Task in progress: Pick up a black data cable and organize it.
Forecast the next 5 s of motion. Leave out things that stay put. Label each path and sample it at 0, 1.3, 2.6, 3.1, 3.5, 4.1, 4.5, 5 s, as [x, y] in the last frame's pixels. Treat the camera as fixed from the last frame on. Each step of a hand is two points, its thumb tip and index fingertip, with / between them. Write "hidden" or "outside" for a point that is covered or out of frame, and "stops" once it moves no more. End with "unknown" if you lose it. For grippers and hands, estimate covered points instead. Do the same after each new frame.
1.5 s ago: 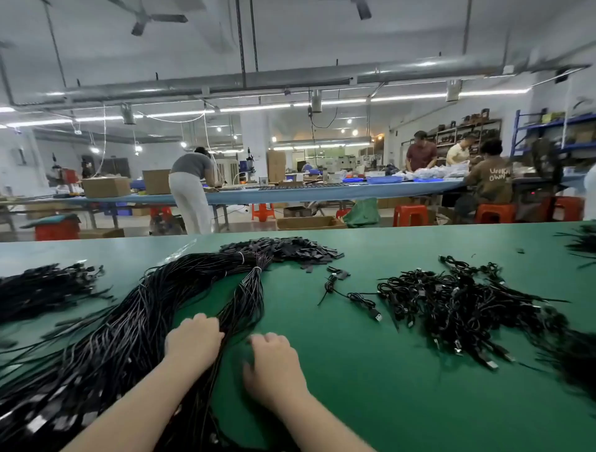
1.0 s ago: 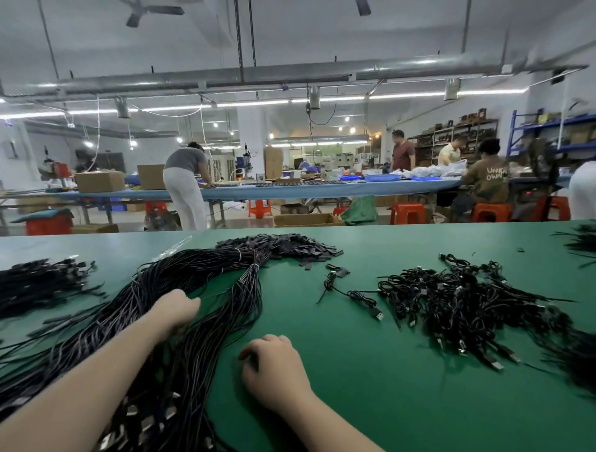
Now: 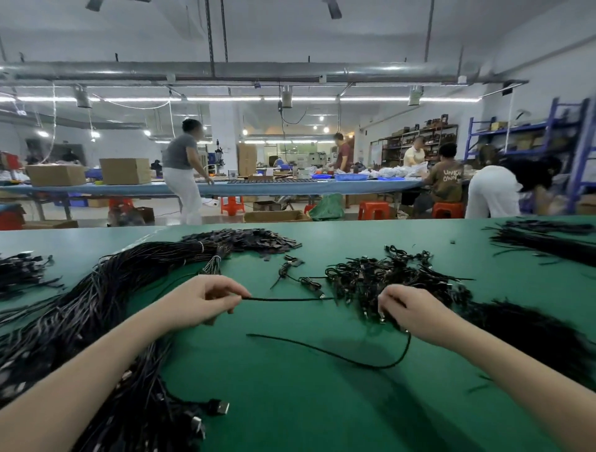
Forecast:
black USB cable: [359, 299] [323, 264] [299, 273] [309, 285] [316, 297] [321, 316] [326, 311] [324, 322]
left hand: [241, 297]/[251, 297] [308, 253]/[321, 283] [308, 251]/[325, 270] [310, 241]/[314, 254] [314, 266]/[325, 278] [321, 299]/[337, 315] [310, 302]/[317, 272] [316, 334]/[324, 306]
right hand: [379, 296]/[378, 311] [324, 261]/[318, 276] [319, 257]/[305, 275] [314, 278]/[307, 288] [318, 292]/[312, 301] [318, 322]/[323, 331] [332, 319]/[337, 328] [324, 322]/[333, 332]

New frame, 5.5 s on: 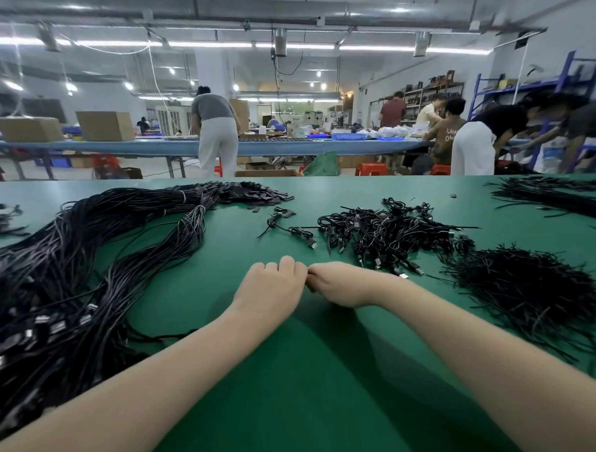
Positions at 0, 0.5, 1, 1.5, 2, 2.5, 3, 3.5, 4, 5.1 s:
black USB cable: [307, 277] [337, 287] [306, 258] [298, 254] [293, 249] [294, 258] [308, 271] [312, 246] [307, 254] [312, 253]
black twist tie: hidden hidden hidden hidden hidden [306, 266] [306, 267] [316, 257] [306, 265] [313, 265]
left hand: [277, 295]/[280, 293] [334, 284]/[324, 293] [301, 264]/[289, 282] [296, 261]/[285, 284] [291, 258]/[283, 278] [299, 264]/[288, 281] [306, 275]/[294, 282] [309, 256]/[316, 272] [299, 256]/[302, 254] [311, 259]/[324, 261]
right hand: [305, 274]/[313, 289] [345, 284]/[352, 276] [479, 263]/[496, 263] [465, 259]/[503, 268] [457, 248]/[477, 248] [294, 248]/[295, 246] [301, 259]/[307, 255] [310, 256]/[316, 266] [306, 265]/[306, 270] [319, 263]/[326, 273]

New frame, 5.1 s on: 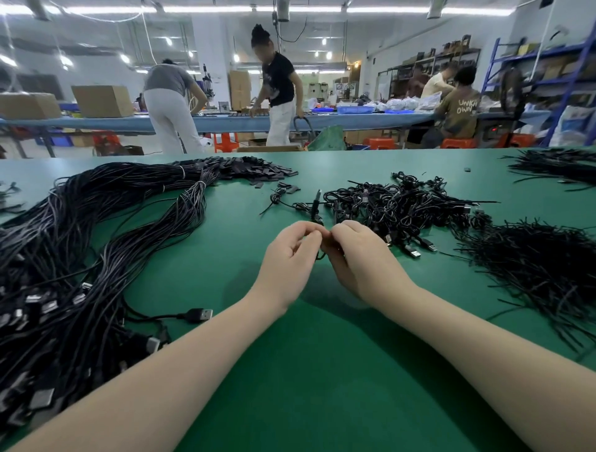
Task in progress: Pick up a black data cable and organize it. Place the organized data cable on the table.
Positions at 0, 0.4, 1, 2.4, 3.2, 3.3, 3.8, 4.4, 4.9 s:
black USB cable: [319, 228] [315, 247] [313, 248] [394, 206] hidden hidden hidden hidden hidden
black USB cable: hidden hidden hidden hidden [128, 135] [153, 151] [325, 202] [306, 207] [275, 243]
left hand: [318, 234]/[332, 236] [308, 239]/[323, 231] [313, 225]/[303, 222] [221, 206]/[212, 217] [54, 93]/[75, 116] [117, 85]/[124, 90] [263, 220]/[269, 219] [201, 125]/[199, 139] [214, 95]/[203, 115]
right hand: [326, 239]/[334, 249] [334, 242]/[334, 243] [333, 236]/[335, 241] [398, 202]/[404, 180] [373, 247]/[365, 222] [375, 238]/[366, 204] [345, 197]/[343, 202] [335, 223]/[336, 240] [302, 259]/[308, 281]

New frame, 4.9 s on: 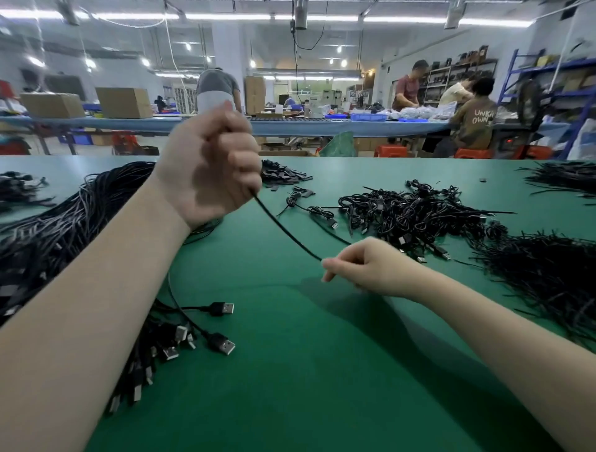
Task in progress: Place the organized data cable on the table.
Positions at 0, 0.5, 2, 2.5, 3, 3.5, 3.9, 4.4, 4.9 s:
black USB cable: [298, 242] [277, 197] [304, 206] [314, 218] [328, 212] [346, 239] [347, 261] [325, 253] [324, 251]
left hand: [251, 102]/[243, 120] [238, 87]/[285, 87] [307, 161]/[312, 171] [323, 186]/[337, 197] [347, 200]/[359, 216] [324, 244]/[351, 216] [325, 272]/[324, 267] [317, 256]/[304, 270] [316, 254]/[301, 271]
right hand: [321, 259]/[325, 281] [302, 244]/[291, 271] [324, 208]/[311, 217] [321, 204]/[307, 219] [319, 221]/[318, 240] [332, 245]/[343, 266] [340, 264]/[356, 277] [465, 252]/[468, 256] [461, 256]/[470, 265]

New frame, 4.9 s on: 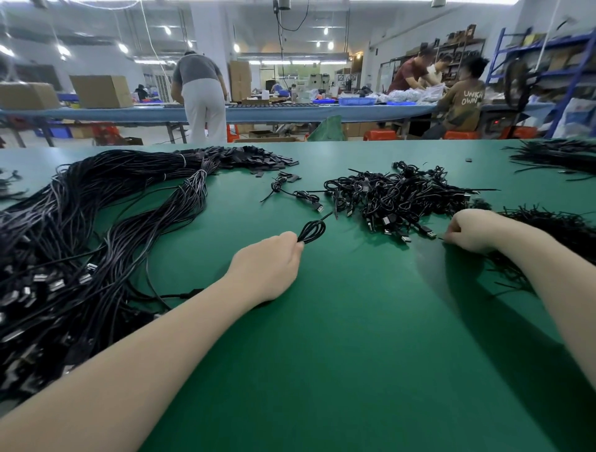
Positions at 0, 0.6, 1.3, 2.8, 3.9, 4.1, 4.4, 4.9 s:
black USB cable: [307, 234] [304, 194] [326, 232] [314, 203] [318, 228] [315, 213] [309, 229] [345, 224]
black twist tie: [441, 238] [334, 210] [323, 237] [313, 215] [322, 216] [324, 210] [320, 212] [330, 215]
left hand: [299, 237]/[284, 255] [304, 204]/[305, 220] [323, 236]/[304, 243] [307, 209]/[310, 216] [309, 229]/[327, 206] [323, 215]/[323, 219] [323, 203]/[323, 227] [318, 203]/[336, 213]
right hand: [445, 234]/[454, 243] [327, 186]/[327, 184] [318, 209]/[319, 214] [313, 219]/[312, 223] [331, 213]/[333, 217] [331, 211]/[331, 214] [334, 206]/[334, 210] [346, 225]/[332, 210]

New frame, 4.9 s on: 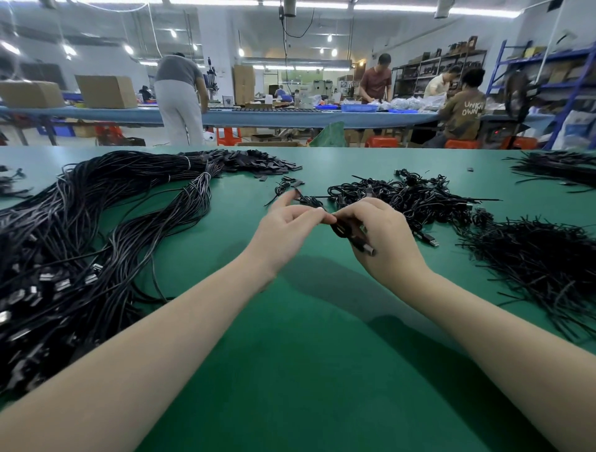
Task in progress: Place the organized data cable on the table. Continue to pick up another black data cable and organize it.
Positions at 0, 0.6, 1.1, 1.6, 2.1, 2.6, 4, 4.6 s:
black USB cable: [350, 231] [320, 236] [328, 211] [376, 218] hidden hidden hidden hidden
black twist tie: [335, 221] [321, 222] [335, 207] hidden hidden hidden hidden hidden
black USB cable: hidden hidden hidden hidden [97, 213] [154, 121] [298, 228] [342, 166]
left hand: [324, 209]/[343, 219] [309, 223]/[327, 205] [320, 204]/[332, 246] [132, 230]/[105, 232] [95, 150]/[106, 168] [78, 57]/[97, 72] [247, 107]/[267, 108] [316, 165]/[333, 195]
right hand: [351, 231]/[338, 216] [327, 219]/[322, 220] [345, 210]/[339, 206] [373, 226]/[370, 196] [377, 230]/[371, 210] [376, 229]/[372, 212] [327, 238]/[337, 259] [343, 156]/[340, 183]

